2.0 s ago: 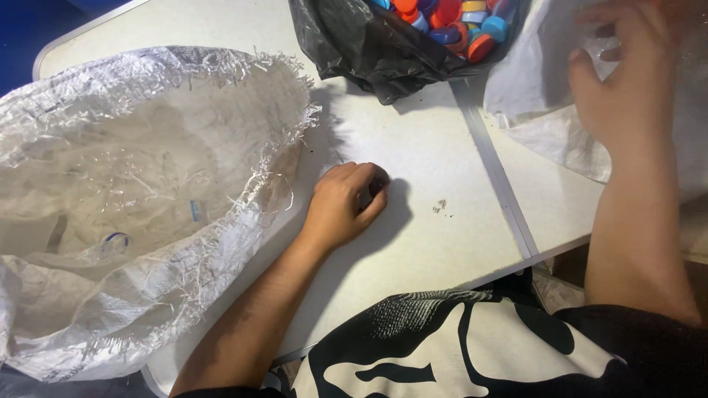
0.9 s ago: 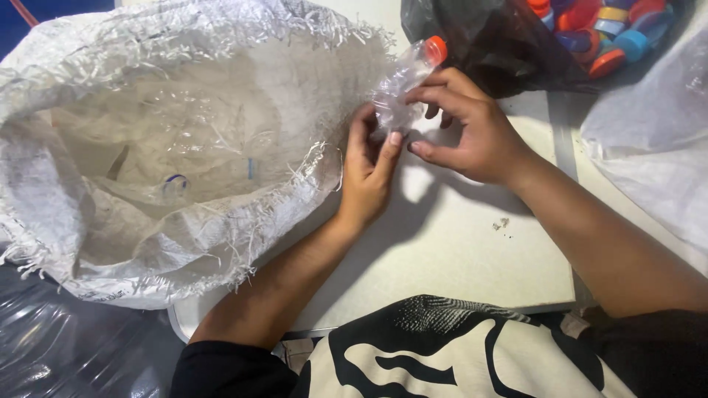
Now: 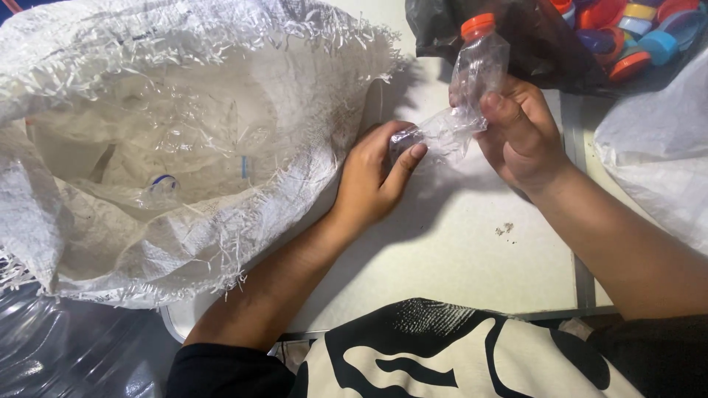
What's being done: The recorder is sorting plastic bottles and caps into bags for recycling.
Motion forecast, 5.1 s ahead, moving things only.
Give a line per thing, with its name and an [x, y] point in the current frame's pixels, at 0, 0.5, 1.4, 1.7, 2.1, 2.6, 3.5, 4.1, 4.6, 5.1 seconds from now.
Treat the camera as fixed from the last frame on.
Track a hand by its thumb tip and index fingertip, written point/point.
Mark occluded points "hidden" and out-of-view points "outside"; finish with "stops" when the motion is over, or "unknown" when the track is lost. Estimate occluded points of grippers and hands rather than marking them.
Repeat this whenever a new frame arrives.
large clear plastic bottle: [459, 111] [457, 128] [475, 106] [475, 101] [472, 101] [485, 114] [432, 223] [396, 188] [457, 148] [451, 98]
orange bottle cap: [478, 25] [497, 23] [546, 14] hidden hidden hidden hidden [491, 96] hidden hidden
left hand: [422, 147]/[412, 127] [404, 155]/[417, 183] [419, 168]/[410, 139] [422, 167]/[401, 141] [416, 164]/[410, 165] [412, 170]/[427, 176] [432, 169]/[421, 163] [386, 124]/[403, 131] [381, 120]/[387, 115] [395, 165]/[401, 168]
right hand: [491, 101]/[468, 99] [489, 111]/[463, 109] [520, 97]/[487, 94] [503, 89]/[486, 86] [505, 73]/[496, 62] [497, 69]/[493, 62] [449, 129]/[485, 146] [489, 118]/[486, 77] [511, 118]/[525, 76] [510, 123]/[499, 93]

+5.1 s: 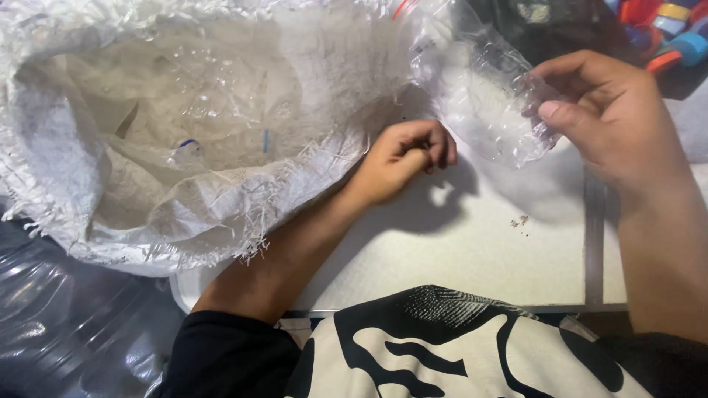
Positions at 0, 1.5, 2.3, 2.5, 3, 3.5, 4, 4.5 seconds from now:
small crumpled clear plastic bottle: hidden hidden hidden hidden [452, 142] [438, 123] [454, 114] [484, 108]
orange bottle cap: hidden hidden outside outside [497, 132] [487, 123] [515, 103] [540, 89]
left hand: [419, 149]/[424, 153] [443, 194]/[456, 188] [449, 199]/[455, 190] [447, 199]/[452, 191] [446, 152]/[445, 112] [424, 110]/[426, 92] [433, 121]/[429, 81] [432, 136]/[451, 118]
right hand: [538, 113]/[529, 84] [394, 132]/[380, 107] outside outside [477, 148]/[465, 128] [464, 151]/[465, 117] [494, 133]/[494, 102] [526, 102]/[512, 98]

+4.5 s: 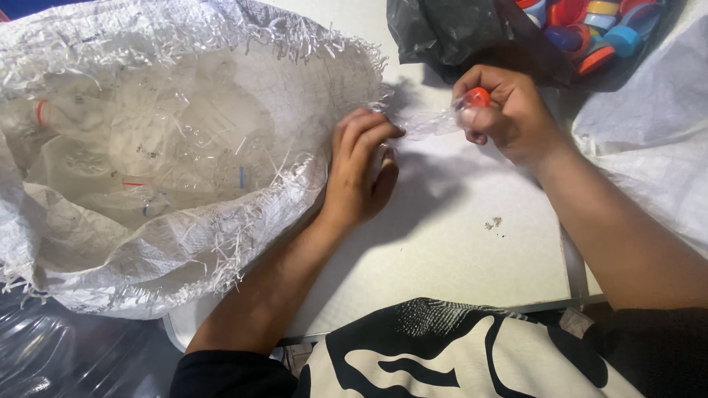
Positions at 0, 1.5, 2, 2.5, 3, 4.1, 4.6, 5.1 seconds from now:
small crumpled clear plastic bottle: [431, 122] [380, 141] [417, 145] [427, 125] [424, 125] [440, 126] [404, 100] [373, 108]
left hand: [388, 153]/[398, 135] [358, 131]/[387, 123] [391, 151]/[410, 152] [415, 161]/[402, 137] [403, 159]/[399, 151] [417, 159]/[417, 152] [396, 145]/[400, 130] [418, 177]/[418, 165]
right hand: [468, 111]/[459, 108] [565, 45]/[577, 17] [418, 155]/[407, 139] [446, 104]/[430, 112] [429, 120]/[426, 103] [446, 97]/[444, 98] [416, 158]/[409, 127] [411, 148]/[413, 105]

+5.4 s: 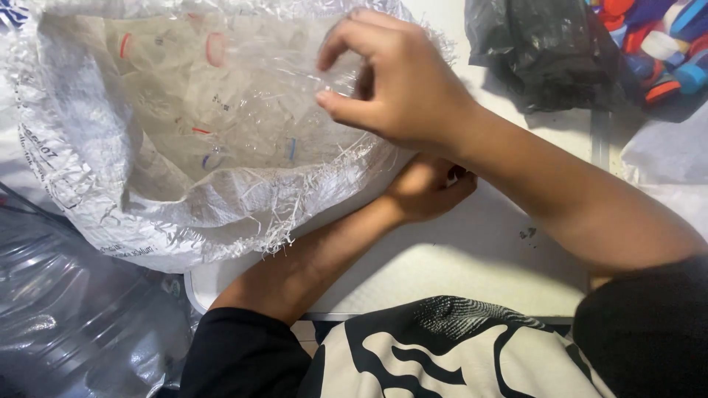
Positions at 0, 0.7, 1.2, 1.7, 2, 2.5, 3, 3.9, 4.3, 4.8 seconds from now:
small crushed clear plastic bottle: hidden hidden hidden hidden outside [440, 129] [455, 124] [461, 128] [472, 139] [458, 129]
orange bottle cap: hidden hidden hidden hidden hidden [404, 107] [412, 101] [430, 94] [424, 131] [421, 107]
left hand: [474, 177]/[477, 166] [467, 173]/[470, 167] [469, 170]/[466, 166] [472, 172]/[471, 168] [471, 172]/[472, 168] [439, 139]/[455, 108] [441, 134]/[455, 102] [444, 140]/[456, 105] [437, 126]/[439, 109] [453, 146]/[449, 115]
right hand: [324, 100]/[330, 68] [533, 141]/[522, 130] outside outside outside [478, 159]/[483, 145] [494, 146]/[468, 131] [487, 164]/[476, 141] [491, 157]/[499, 132] [497, 152]/[480, 154]

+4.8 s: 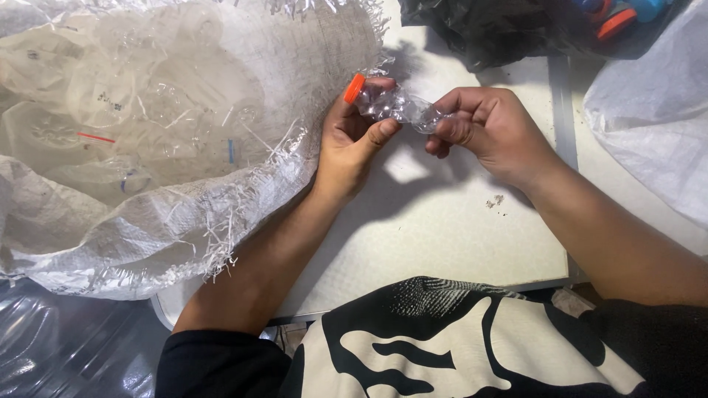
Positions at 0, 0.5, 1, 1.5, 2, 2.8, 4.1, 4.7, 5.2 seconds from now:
small crushed clear plastic bottle: [398, 106] [397, 111] [383, 123] [420, 150] [410, 148] [408, 119] [447, 101] [464, 97] [433, 74]
orange bottle cap: [354, 88] [343, 91] [380, 73] [453, 123] [466, 108] hidden hidden hidden hidden
left hand: [395, 126]/[388, 91] [373, 112]/[374, 89] [378, 122]/[369, 79] [440, 165]/[425, 129] [396, 134]/[426, 154] [370, 103]/[400, 112] [428, 139]/[411, 115] [415, 132]/[426, 140] [403, 132]/[406, 121]
right hand: [440, 126]/[429, 128] [425, 131]/[435, 111] [406, 192]/[412, 152] [454, 123]/[481, 139] [467, 128]/[457, 107] [422, 132]/[410, 111] [484, 74]/[471, 66] [505, 60]/[496, 61] [433, 123]/[435, 80]

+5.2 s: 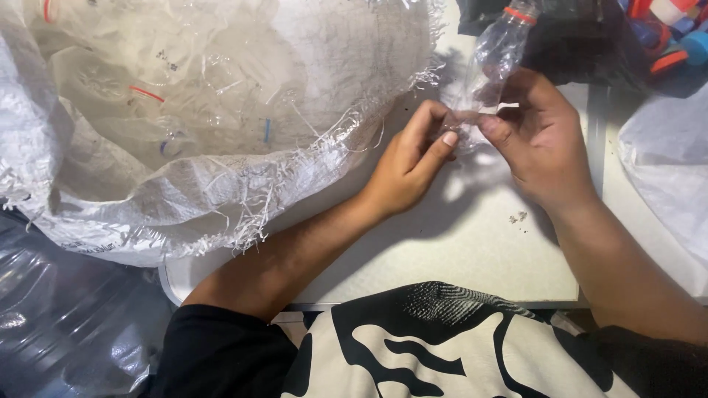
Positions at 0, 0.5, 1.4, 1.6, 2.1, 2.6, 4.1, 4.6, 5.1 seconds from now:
small crushed clear plastic bottle: [489, 77] [295, 88] hidden hidden hidden hidden hidden hidden hidden
small clear plastic bottle: hidden hidden hidden hidden hidden hidden [476, 142] [475, 144] [462, 139]
orange bottle cap: hidden hidden hidden hidden hidden hidden hidden [510, 127] [578, 60]
left hand: [447, 130]/[449, 121] [462, 168]/[464, 162] [460, 162]/[463, 156] [461, 161]/[462, 155] [465, 166]/[466, 158] [465, 168]/[467, 158] [476, 155]/[482, 123] [468, 152]/[473, 136] [455, 139]/[468, 129]
right hand: [483, 126]/[490, 84] [335, 95]/[323, 67] [565, 154]/[557, 126] [673, 142]/[677, 128] outside outside [511, 112]/[518, 132] [512, 126]/[509, 125] [575, 68]/[580, 40]

